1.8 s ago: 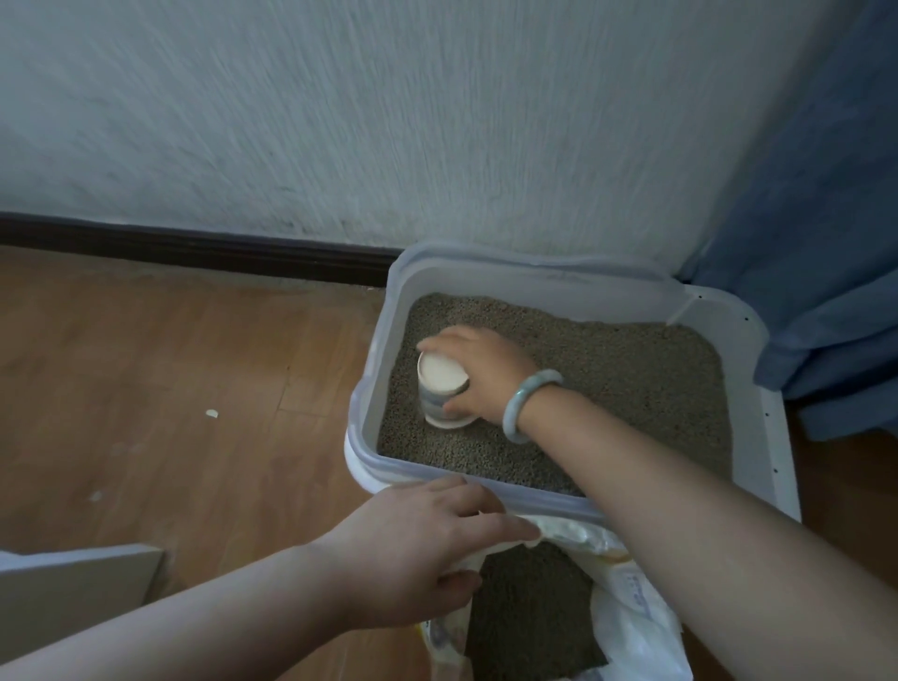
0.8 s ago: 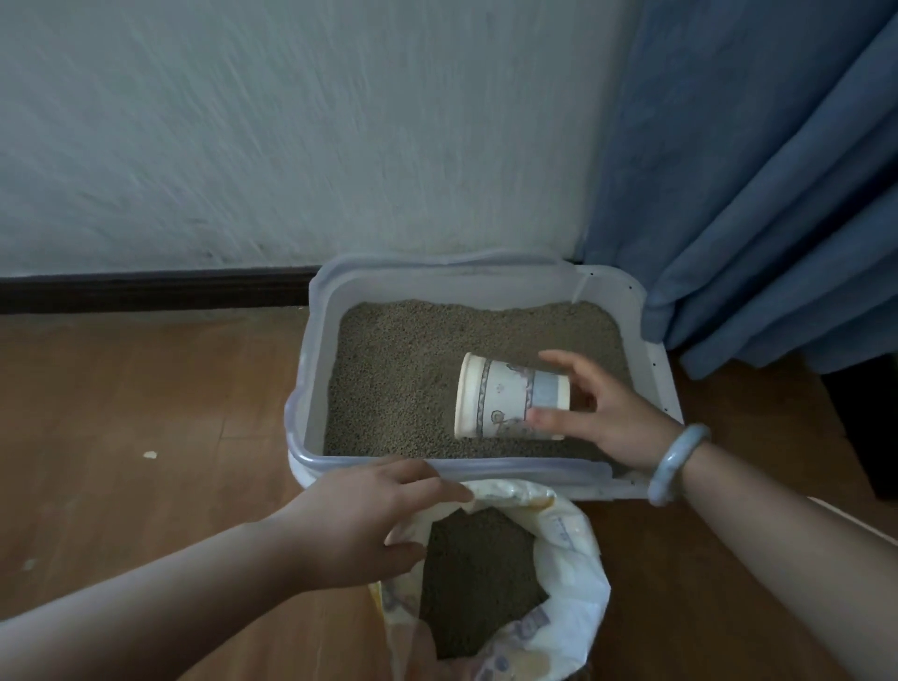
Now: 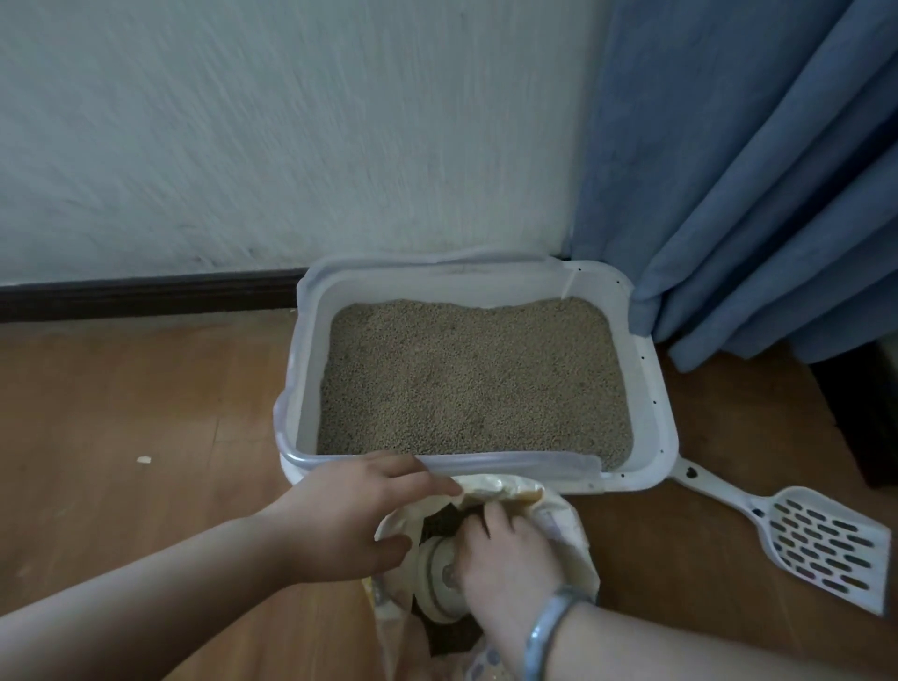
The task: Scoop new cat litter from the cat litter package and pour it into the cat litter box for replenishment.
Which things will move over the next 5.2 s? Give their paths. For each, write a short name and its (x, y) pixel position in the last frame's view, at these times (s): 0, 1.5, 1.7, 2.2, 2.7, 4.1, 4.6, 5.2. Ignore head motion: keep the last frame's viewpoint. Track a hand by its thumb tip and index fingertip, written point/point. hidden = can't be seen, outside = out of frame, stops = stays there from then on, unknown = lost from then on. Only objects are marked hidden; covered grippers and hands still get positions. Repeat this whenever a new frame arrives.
patterned paper cup: (446, 579) (498, 508) (489, 409) (438, 345) (453, 335) (126, 425) stops
yellow and white cat litter bag: (480, 583) (491, 592) (488, 572) (484, 571) (486, 572) (484, 596) (470, 622) (170, 614)
left hand: (406, 540)/(461, 480) (442, 493)/(450, 492) (444, 505)/(465, 487) (434, 525)/(467, 480) (432, 523)/(469, 474) (425, 552)/(457, 478) (398, 624)/(416, 547) (19, 648)/(48, 531)
right hand: (468, 553)/(476, 547) (554, 576)/(507, 470) (528, 481)/(502, 376) (447, 383)/(458, 319) (467, 363)/(468, 299) (535, 578)/(528, 535) (513, 619)/(499, 573) (231, 625)/(160, 565)

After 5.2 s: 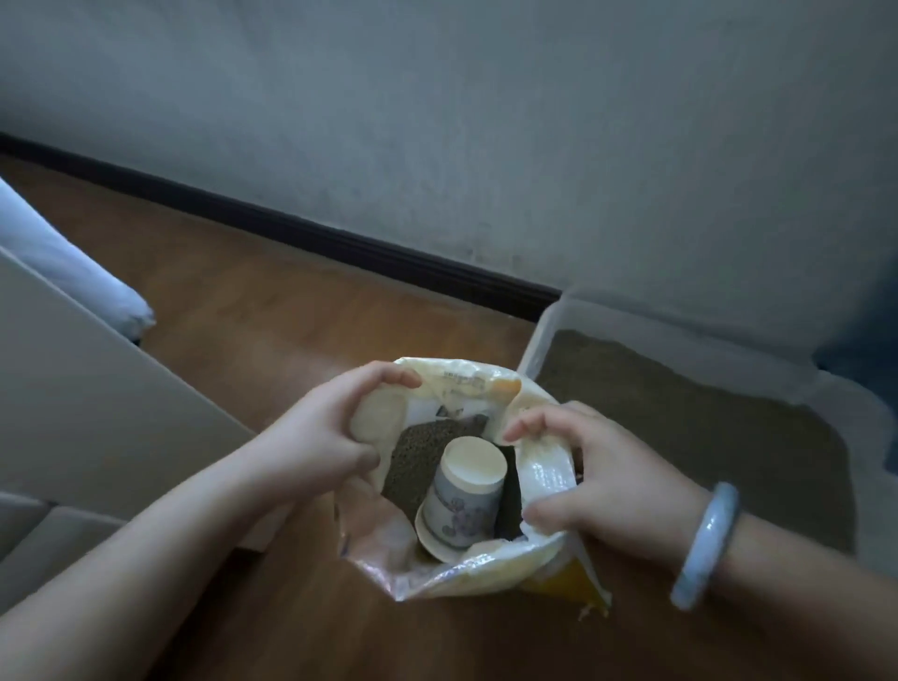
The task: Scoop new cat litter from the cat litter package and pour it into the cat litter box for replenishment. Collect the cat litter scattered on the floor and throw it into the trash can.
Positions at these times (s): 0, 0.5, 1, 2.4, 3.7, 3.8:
yellow and white cat litter bag: (466, 484) (396, 336) (425, 345) (441, 354) stops
left hand: (366, 453)/(422, 385) (322, 310)/(357, 257) (372, 344)/(380, 291) (633, 504)/(618, 474) (574, 622)/(565, 569) (555, 608)/(539, 542)
right hand: (524, 513)/(499, 441) (418, 328)/(407, 280) (448, 329)/(441, 293) (779, 632)/(814, 548) outside outside/(681, 680)

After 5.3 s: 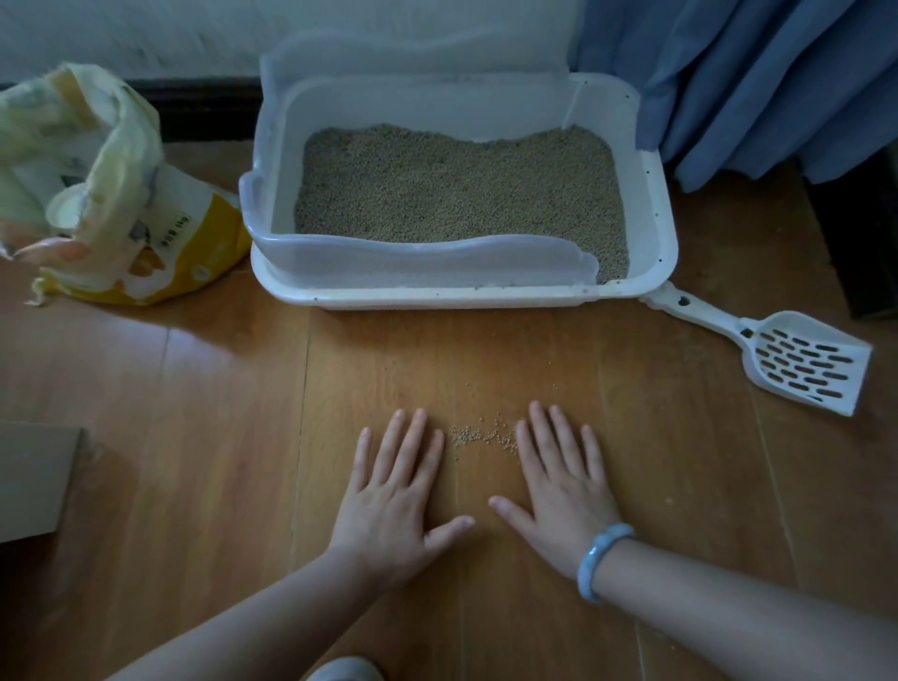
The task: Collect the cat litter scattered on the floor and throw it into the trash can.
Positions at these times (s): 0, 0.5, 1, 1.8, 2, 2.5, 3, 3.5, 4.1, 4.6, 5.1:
small bunch of litter granules: (481, 435) (481, 435) (481, 435) (478, 445) (468, 448) (467, 447) (420, 443) (369, 439) (368, 435) (381, 439) (400, 454)
left hand: (470, 512)/(432, 441) (465, 553)/(430, 469) (457, 515)/(415, 442) (386, 370)/(426, 378) (370, 361)/(429, 376) (374, 366)/(446, 381) (390, 374)/(461, 394) (341, 370)/(422, 390) (335, 365)/(417, 385) (345, 367)/(430, 388) (360, 371)/(445, 399)
right hand: (492, 492)/(525, 430) (526, 500)/(564, 446) (526, 462)/(559, 396) (483, 468)/(470, 422) (479, 450)/(476, 436) (480, 434)/(482, 439) (409, 435)/(392, 424) (485, 437)/(489, 397) (473, 465)/(461, 450) (478, 453)/(470, 462) (407, 465)/(392, 440)

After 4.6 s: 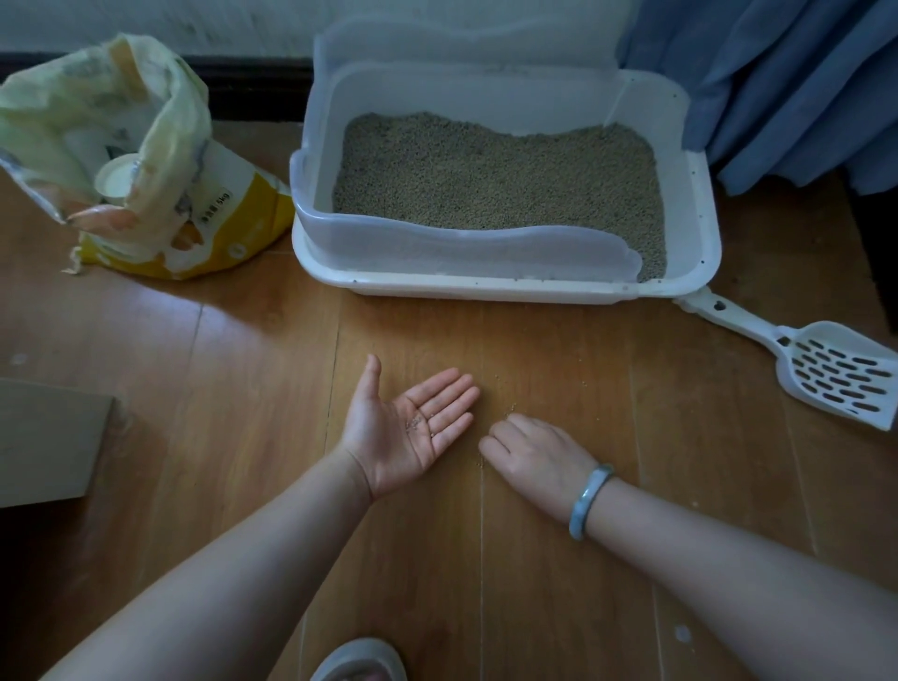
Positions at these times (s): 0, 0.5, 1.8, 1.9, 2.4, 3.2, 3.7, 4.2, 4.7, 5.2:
small bunch of litter granules: (413, 424) (433, 439) (402, 422) (404, 422) (416, 429) (402, 427) (402, 426) (400, 424) (409, 429) (414, 433)
left hand: (379, 350)/(460, 377) (394, 356)/(477, 388) (372, 347)/(448, 373) (373, 348)/(449, 374) (387, 354)/(462, 381) (367, 354)/(443, 378) (366, 353)/(443, 377) (366, 352)/(442, 377) (372, 353)/(451, 380) (380, 355)/(459, 383)
right hand: (506, 444)/(497, 453) (441, 450)/(426, 425) (509, 475)/(498, 438) (513, 463)/(502, 454) (522, 451)/(504, 452) (562, 462)/(550, 443) (496, 460)/(491, 453) (506, 463)/(494, 471) (509, 446)/(496, 449) (449, 442)/(434, 427)

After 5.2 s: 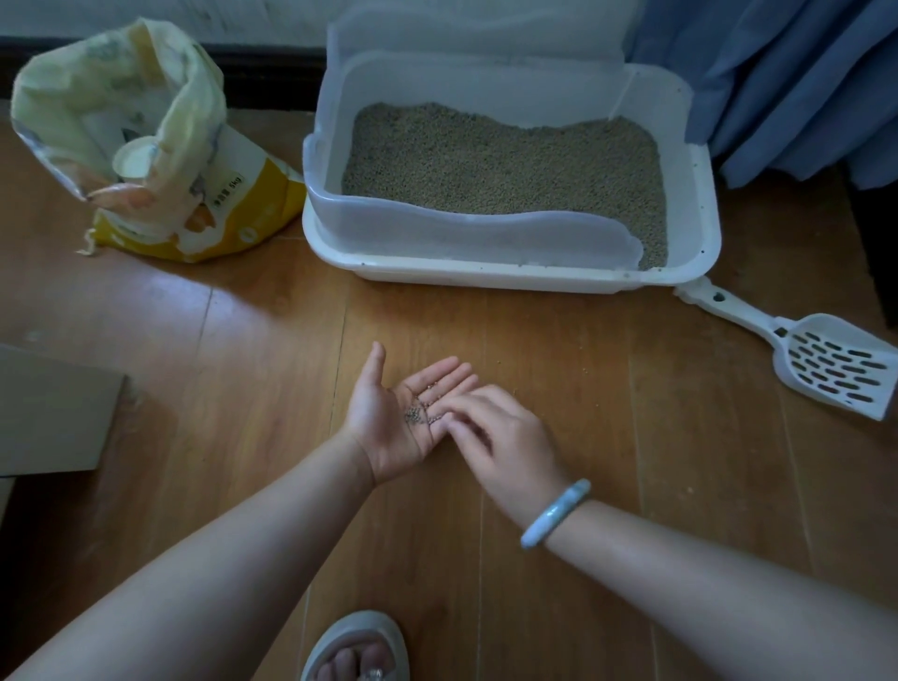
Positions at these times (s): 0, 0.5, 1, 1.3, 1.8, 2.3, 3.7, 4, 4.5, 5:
small bunch of litter granules: (417, 414) (404, 407) (406, 406) (406, 406) (417, 416) (405, 414) (400, 408) (405, 416) (413, 414) (405, 408)
left hand: (386, 338)/(462, 367) (372, 337)/(446, 362) (374, 336)/(449, 362) (376, 335)/(450, 361) (389, 341)/(467, 372) (370, 344)/(448, 371) (368, 337)/(444, 363) (375, 343)/(448, 372) (380, 342)/(454, 371) (374, 341)/(447, 366)
right hand: (451, 422)/(438, 407) (556, 431)/(520, 387) (515, 476)/(506, 444) (528, 438)/(518, 453) (438, 410)/(434, 418) (548, 418)/(533, 399) (497, 443)/(493, 453) (499, 413)/(489, 418) (465, 421)/(455, 389) (550, 414)/(513, 369)

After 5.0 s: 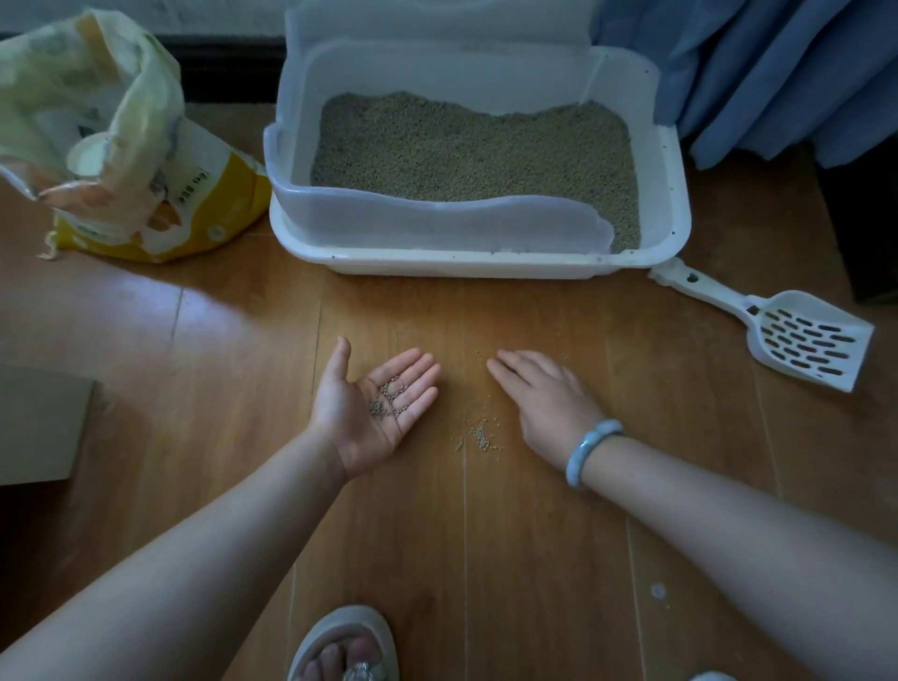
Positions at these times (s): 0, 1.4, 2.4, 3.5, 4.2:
left hand: (348, 335)/(424, 358) (355, 342)/(429, 366) (350, 337)/(425, 361) (332, 343)/(407, 363) (331, 341)/(405, 362)
right hand: (530, 401)/(491, 357) (424, 415)/(411, 390) (507, 419)/(502, 423) (519, 428)/(517, 421) (456, 468)/(458, 430)

